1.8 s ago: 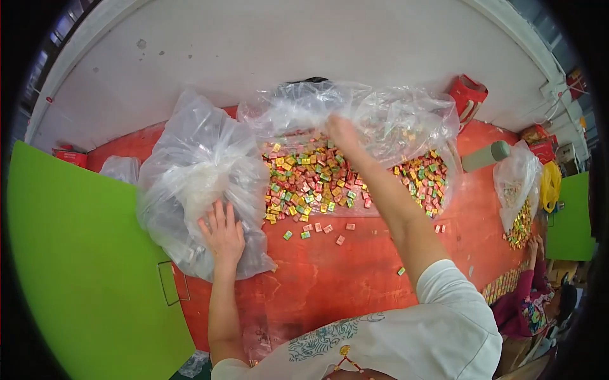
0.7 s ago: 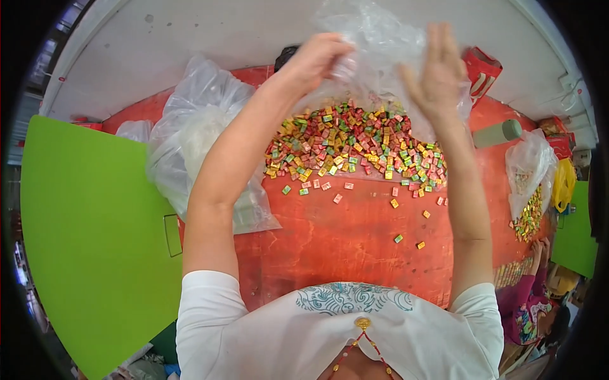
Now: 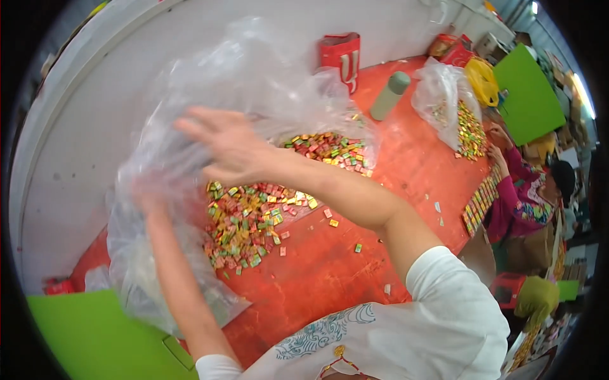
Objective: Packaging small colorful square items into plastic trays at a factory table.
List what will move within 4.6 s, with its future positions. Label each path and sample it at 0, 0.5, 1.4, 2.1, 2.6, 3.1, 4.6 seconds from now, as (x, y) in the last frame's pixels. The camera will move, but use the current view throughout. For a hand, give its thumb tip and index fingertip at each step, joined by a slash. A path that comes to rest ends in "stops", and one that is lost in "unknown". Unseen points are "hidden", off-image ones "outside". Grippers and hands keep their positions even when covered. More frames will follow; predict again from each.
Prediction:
large clear plastic bag of colorful squares: (243, 114) (291, 146) (288, 184) (266, 170) (268, 181) (290, 238) (235, 142)
pile of small colorful squares: (271, 195) (271, 195) (271, 195) (317, 205) (332, 220) (292, 173) (286, 213)
left hand: (134, 194)/(143, 187) (210, 165)/(188, 151) (214, 224)/(213, 208) (193, 192)/(195, 180) (228, 264)/(234, 248) (246, 254)/(257, 246) (143, 174)/(144, 181)
right hand: (208, 163)/(182, 123) (362, 122)/(370, 118) (323, 121)/(324, 93) (320, 89)/(307, 88) (251, 147)/(241, 138) (331, 190)/(324, 173) (320, 83)/(324, 59)

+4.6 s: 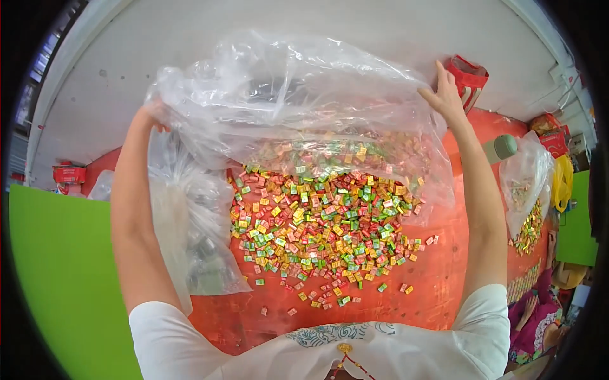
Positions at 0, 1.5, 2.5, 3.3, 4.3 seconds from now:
large clear plastic bag of colorful squares: (304, 114) (341, 96) stops
pile of small colorful squares: (324, 214) (328, 203) (301, 239) stops
large clear plastic bag of trays: (190, 214) (190, 214) (150, 256) (149, 315) (152, 323)
left hand: (180, 106)/(179, 113) (274, 235)/(251, 227) (194, 235)/(199, 226) (209, 284)/(194, 272) (207, 334)/(197, 319)
right hand: (423, 91)/(438, 69) (391, 268)/(407, 251) (341, 264)/(347, 242) (298, 341)/(289, 339) (220, 335)/(202, 334)

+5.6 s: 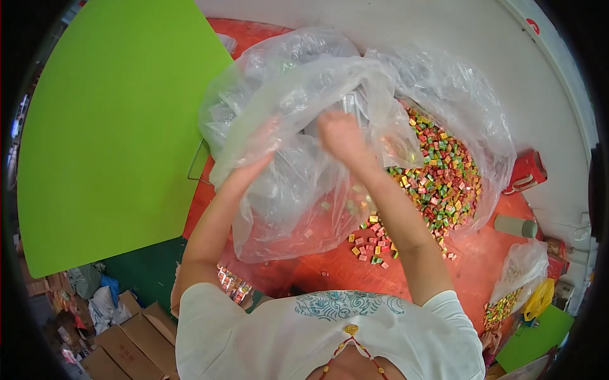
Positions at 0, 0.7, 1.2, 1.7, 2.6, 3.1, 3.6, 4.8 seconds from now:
stack of clear plastic trays: hidden (338, 142) (342, 162) (396, 296) (423, 260) stops
stack of clear plastic trays: hidden (308, 144) (309, 151) (373, 297) (391, 267) stops
red plastic stool: hidden hidden hidden hidden (330, 350) (315, 347) (321, 334) hidden
left hand: (278, 139)/(277, 118) (308, 119)/(310, 120) (318, 172)/(312, 148) (365, 300)/(382, 288) (349, 308)/(364, 304) (338, 307)/(350, 300) (343, 307)/(354, 300) (357, 318)/(378, 308)
right hand: (325, 128)/(326, 126) (319, 121)/(339, 104) (325, 202)/(353, 161) (383, 298)/(398, 296) (327, 344)/(327, 343) (305, 331)/(308, 327) (298, 322)/(303, 319) (345, 303)/(345, 297)

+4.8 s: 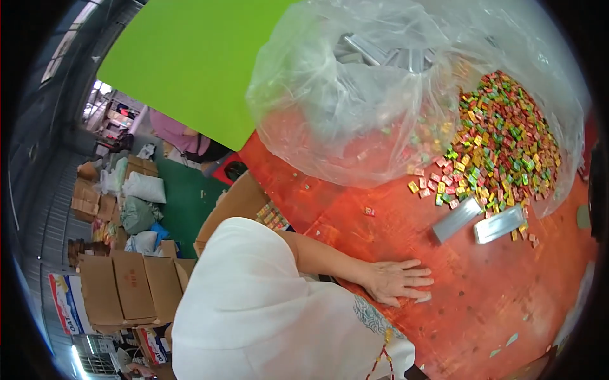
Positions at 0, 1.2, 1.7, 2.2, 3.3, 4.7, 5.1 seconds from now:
large clear plastic bag of trays: (357, 90) (360, 63) (377, 61) (363, 75) stops
stack of clear plastic trays: (500, 225) (500, 225) (500, 225) (501, 220) (451, 273) (455, 272) (459, 271)
single clear plastic tray: hidden hidden hidden hidden hidden (523, 295) (533, 303)
left hand: (394, 307)/(428, 296) (353, 106)/(363, 82) (363, 80)/(368, 60) (385, 137)/(390, 117) (447, 284)/(468, 260) (453, 267)/(458, 279) (459, 276)/(469, 267)
right hand: (386, 314)/(389, 308) (399, 357)/(405, 354) (390, 346)/(394, 349) (497, 215)/(529, 216) (452, 282)/(455, 280) (520, 294)/(523, 294) (468, 276)/(461, 278)

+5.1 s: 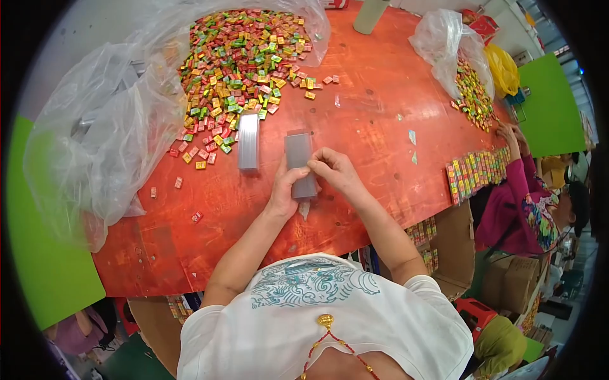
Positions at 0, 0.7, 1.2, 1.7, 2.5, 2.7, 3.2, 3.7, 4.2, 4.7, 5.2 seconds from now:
stack of clear plastic trays: (301, 165) (304, 170) (316, 166) (308, 167) (318, 170) (316, 171) (317, 174) (316, 175) (306, 168) (281, 172) (281, 172)
single clear plastic tray: hidden (361, 127) (360, 103) stops
single clear plastic tray: hidden hidden hidden (356, 132) (360, 112) stops
single clear plastic tray: hidden hidden hidden hidden (341, 164) (354, 156) (336, 175) (335, 175) (332, 171) (336, 171) (334, 185)
left hand: (305, 168)/(306, 155) (301, 169)/(313, 167) (320, 168)/(320, 153) (307, 166)/(316, 161) (319, 169)/(331, 162) (317, 172)/(322, 160) (317, 172)/(332, 171) (314, 171)/(332, 175) (311, 173)/(308, 153) (336, 199)/(327, 158) (333, 200)/(329, 173)
right hand: (311, 160)/(310, 167) (362, 134)/(362, 129) (326, 154)/(325, 162) (362, 135)/(362, 131) (350, 155)/(347, 160) (363, 146)/(361, 151) (332, 169)/(330, 173) (331, 168)/(327, 172) (331, 168)/(332, 170) (337, 175)/(335, 178) (338, 189)/(334, 191)

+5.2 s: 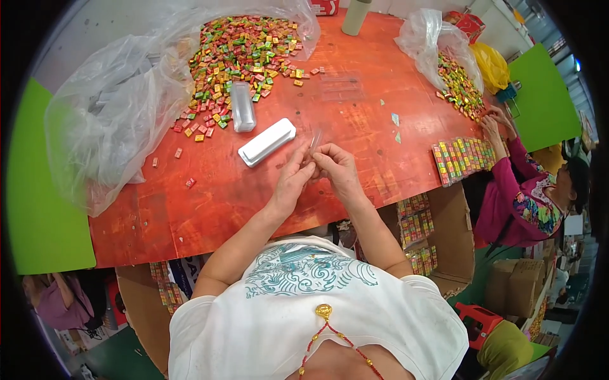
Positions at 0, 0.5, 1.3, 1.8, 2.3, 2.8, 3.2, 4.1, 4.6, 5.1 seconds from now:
stack of clear plastic trays: (266, 142) (266, 142) (266, 142) (266, 142) (266, 142) (271, 142) (268, 148) (285, 161) (291, 154) (315, 146)
single clear plastic tray: (341, 78) (341, 78) (341, 78) (341, 78) (348, 59) stops
single clear plastic tray: (342, 86) (342, 86) (342, 86) (343, 81) (350, 69) stops
single clear plastic tray: (343, 96) (343, 96) (343, 96) (342, 95) (350, 80) stops
single clear plastic tray: (313, 150) (339, 136) (344, 111) (341, 108) (351, 91) (352, 84) stops
single clear plastic tray: hidden (313, 151) (344, 138) (349, 142) (349, 142) (350, 139) (352, 98) stops
single clear plastic tray: hidden hidden hidden hidden hidden hidden hidden hidden (359, 120) (357, 103)
left hand: (312, 163)/(311, 142) (309, 152)/(314, 139) (347, 139)/(349, 133) (315, 86)/(321, 71) (305, 79)/(312, 68) (280, 152)/(292, 126) (275, 160)/(278, 127) (293, 166)/(289, 148) (294, 155)/(296, 143) (321, 151)/(318, 136)
right hand: (317, 154)/(314, 156) (349, 137)/(347, 140) (351, 114)/(348, 109) (329, 103)/(333, 82) (338, 82)/(340, 64) (343, 155)/(342, 128) (346, 109)/(343, 90) (298, 154)/(296, 155) (359, 133)/(360, 129) (330, 138)/(330, 139)

